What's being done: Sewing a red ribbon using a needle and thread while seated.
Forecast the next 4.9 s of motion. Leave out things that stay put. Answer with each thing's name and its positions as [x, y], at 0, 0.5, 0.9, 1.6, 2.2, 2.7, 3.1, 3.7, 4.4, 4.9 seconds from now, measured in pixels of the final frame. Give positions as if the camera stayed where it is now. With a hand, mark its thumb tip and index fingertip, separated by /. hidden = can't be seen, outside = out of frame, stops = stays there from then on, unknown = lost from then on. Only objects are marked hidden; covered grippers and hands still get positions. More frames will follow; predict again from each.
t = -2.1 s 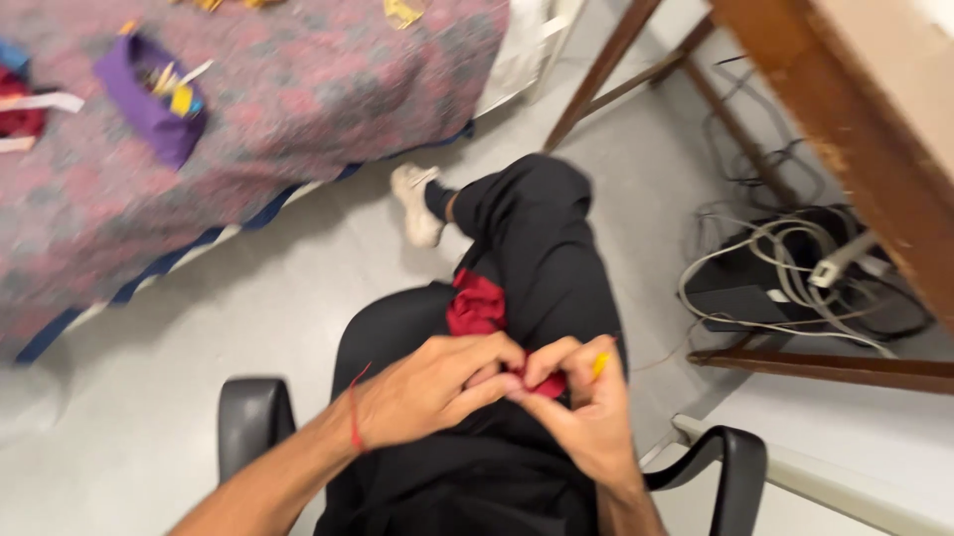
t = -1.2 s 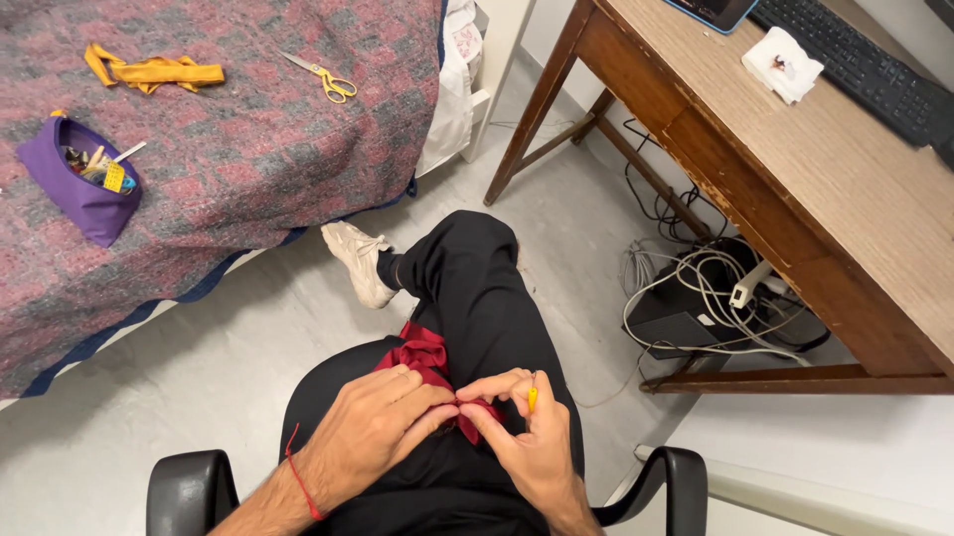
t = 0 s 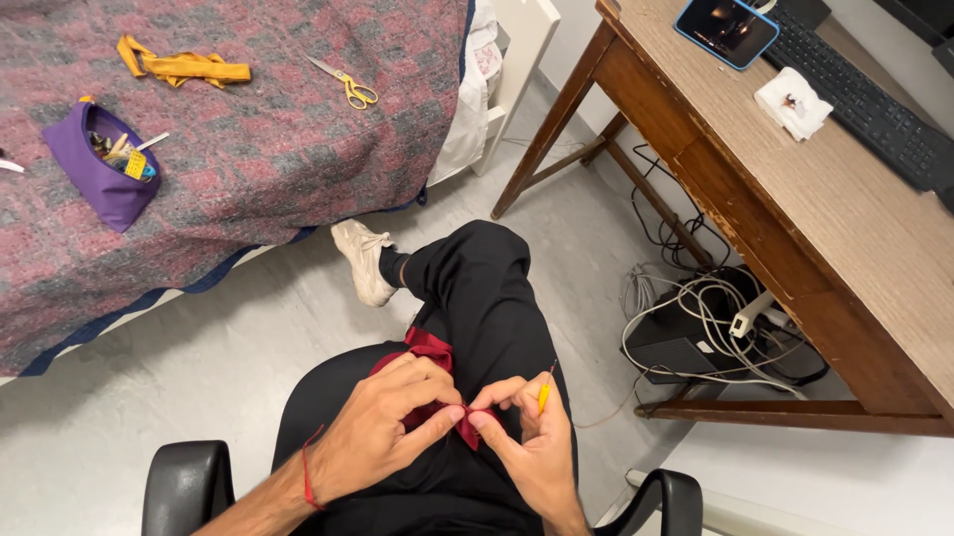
red fabric ribbon: [432, 362] [435, 376] [436, 379] [430, 376] [435, 380] [444, 381] [442, 383] [445, 379] [432, 379] [433, 380]
yellow-handled needle tool: [544, 393] [562, 383] [564, 397] [479, 466] [483, 469] [480, 458] [481, 467] [474, 460] [473, 469] [472, 471]
left hand: [460, 410]/[459, 411] [467, 430]/[470, 432] [464, 435]/[462, 442] [453, 434]/[455, 435] [455, 440]/[453, 442] [469, 463]/[471, 460] [442, 445]/[433, 455] [437, 429]/[426, 442] [441, 438]/[426, 451] [442, 441]/[430, 454]
right hand: [474, 413]/[528, 418] [490, 412]/[543, 409] [534, 414]/[534, 416] [477, 469]/[478, 505] [482, 469]/[481, 510] [484, 463]/[478, 502] [488, 473]/[479, 513] [480, 470]/[466, 501] [474, 470]/[472, 510] [469, 473]/[473, 509]

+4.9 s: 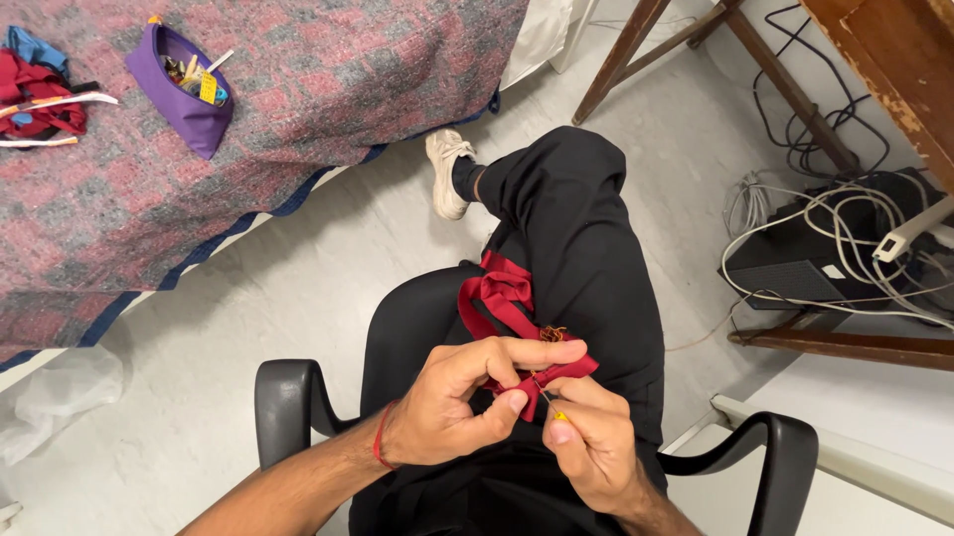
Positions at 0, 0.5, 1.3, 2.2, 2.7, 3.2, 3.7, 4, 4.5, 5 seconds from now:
red fabric ribbon: [514, 320] [514, 322] [512, 317] [516, 321] [510, 316] [517, 320] [534, 327] [530, 322] [522, 325] [521, 323]
yellow-handled needle tool: [558, 415] [552, 404] [556, 412] [550, 402] [553, 409] [548, 413] [546, 416] [550, 408] [601, 349] [601, 331]
left hand: [526, 391]/[512, 403] [538, 407]/[509, 411] [510, 397]/[492, 402] [540, 413]/[504, 413] [496, 404]/[479, 409] [509, 419]/[481, 414] [531, 436]/[498, 438] [502, 404]/[484, 408] [522, 398]/[503, 403] [524, 375]/[518, 382]
right hand: [555, 420]/[557, 451] [558, 414]/[556, 448] [560, 415]/[557, 454] [553, 408]/[548, 440] [555, 414]/[552, 452] [548, 424]/[546, 442] [554, 426]/[539, 444] [561, 422]/[546, 442] [533, 414]/[563, 371] [529, 385]/[587, 363]

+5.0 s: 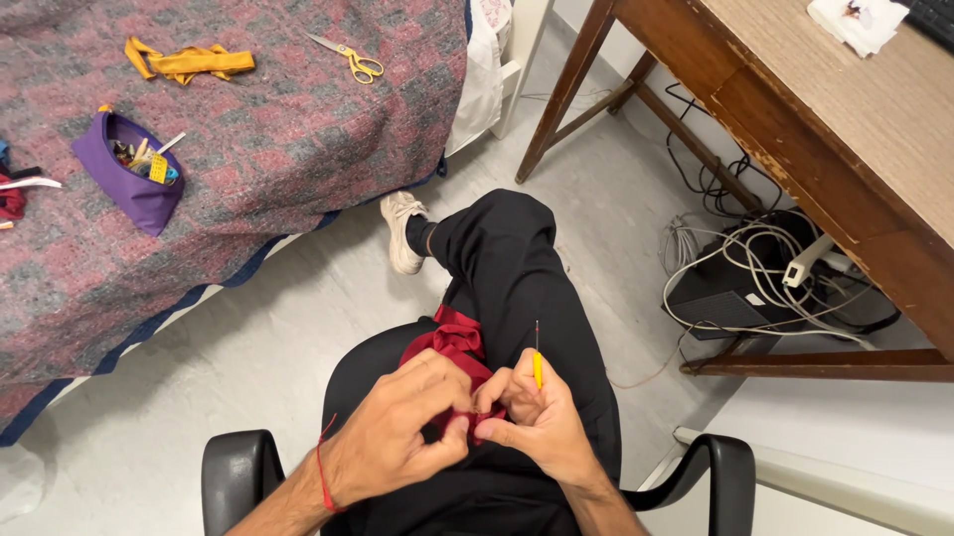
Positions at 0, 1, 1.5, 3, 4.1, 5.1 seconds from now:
yellow-handled needle tool: [538, 366] [571, 367] [577, 368] [512, 450] [510, 445] [504, 444]
left hand: [467, 413]/[461, 420] [484, 412]/[476, 398] [487, 412]/[489, 404] [468, 426]/[468, 437] [471, 428]/[467, 434] [457, 423]/[454, 432]
right hand: [477, 425]/[529, 398] [498, 400]/[555, 395] [500, 400]/[558, 395] [517, 450]/[516, 482] [513, 445]/[517, 486] [506, 447]/[519, 486]

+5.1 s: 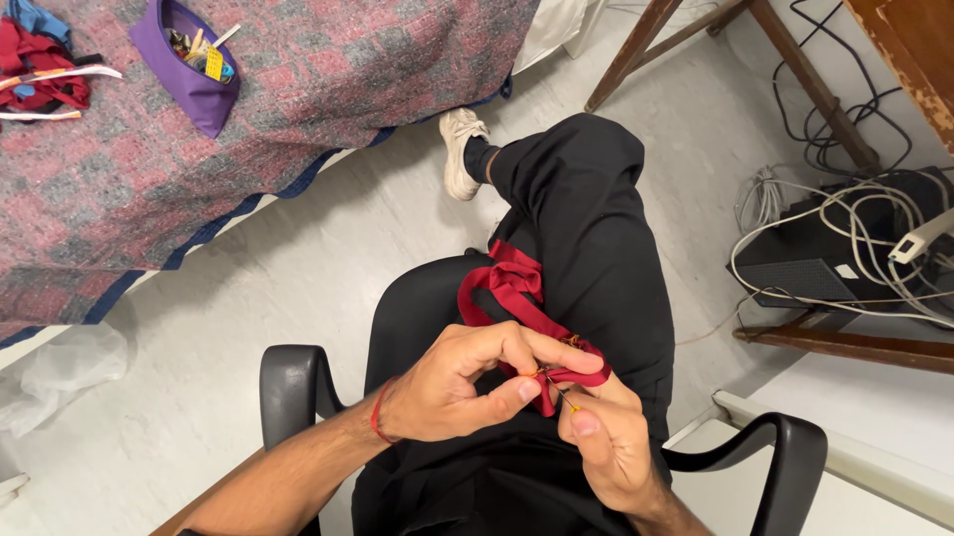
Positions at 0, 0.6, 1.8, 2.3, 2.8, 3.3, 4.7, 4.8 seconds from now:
red fabric ribbon: [526, 313] [532, 314] [531, 314] [553, 317] [551, 320] [554, 320] [537, 305] [535, 305]
yellow-handled needle tool: [574, 406] [571, 400] [568, 403] [563, 406] [556, 409] [665, 377] [639, 355] [635, 345]
left hand: [536, 384]/[528, 391] [545, 395]/[535, 400] [539, 397]/[518, 401] [553, 425]/[524, 417] [514, 413]/[486, 409] [532, 383]/[507, 393] [547, 349]/[533, 355] [547, 349]/[534, 352]
right hand: [581, 413]/[584, 449] [578, 408]/[571, 446] [575, 409]/[571, 442] [582, 423]/[546, 434] [581, 422]/[562, 454] [654, 383]/[629, 395] [550, 358]/[624, 377] [542, 371]/[615, 367]

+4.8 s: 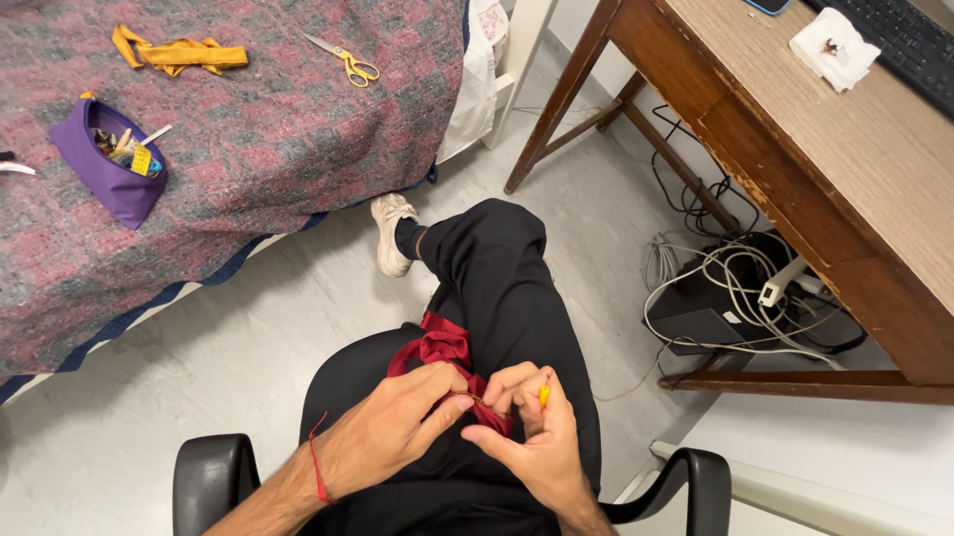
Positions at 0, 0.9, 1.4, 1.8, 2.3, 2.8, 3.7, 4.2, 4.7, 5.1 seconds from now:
yellow-handled needle tool: [544, 393] [546, 387] [574, 370] [565, 419] [492, 438] [494, 439] [497, 451] [495, 450] stops
left hand: [467, 404]/[457, 410] [466, 400]/[453, 395] [477, 451]/[466, 451] [473, 420]/[465, 425] [468, 417]/[460, 419] [469, 416]/[463, 419] [459, 429]/[449, 434] [461, 432]/[449, 438] [458, 429]/[443, 434] [464, 434]/[449, 440]
right hand: [465, 428]/[529, 415] [477, 402]/[539, 410] [501, 399]/[557, 397] [572, 427]/[539, 446] [496, 441]/[495, 481] [498, 438]/[504, 487] [505, 448]/[514, 498] [500, 447]/[513, 502] [502, 449]/[513, 502] [500, 449]/[503, 500]

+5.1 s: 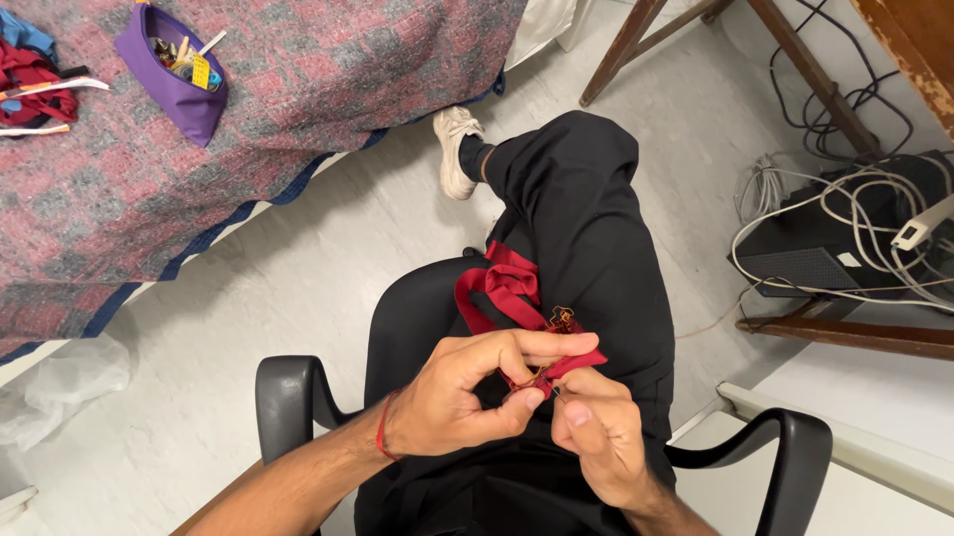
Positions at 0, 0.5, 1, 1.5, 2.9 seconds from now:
left hand: [541, 395]/[522, 397] [543, 402]/[504, 402] [517, 394]/[490, 394] [535, 404]/[494, 400] [506, 412]/[478, 411]
right hand: [577, 407]/[575, 454] [580, 404]/[567, 449] [571, 407]/[571, 453] [563, 406]/[568, 452] [559, 414]/[564, 462]

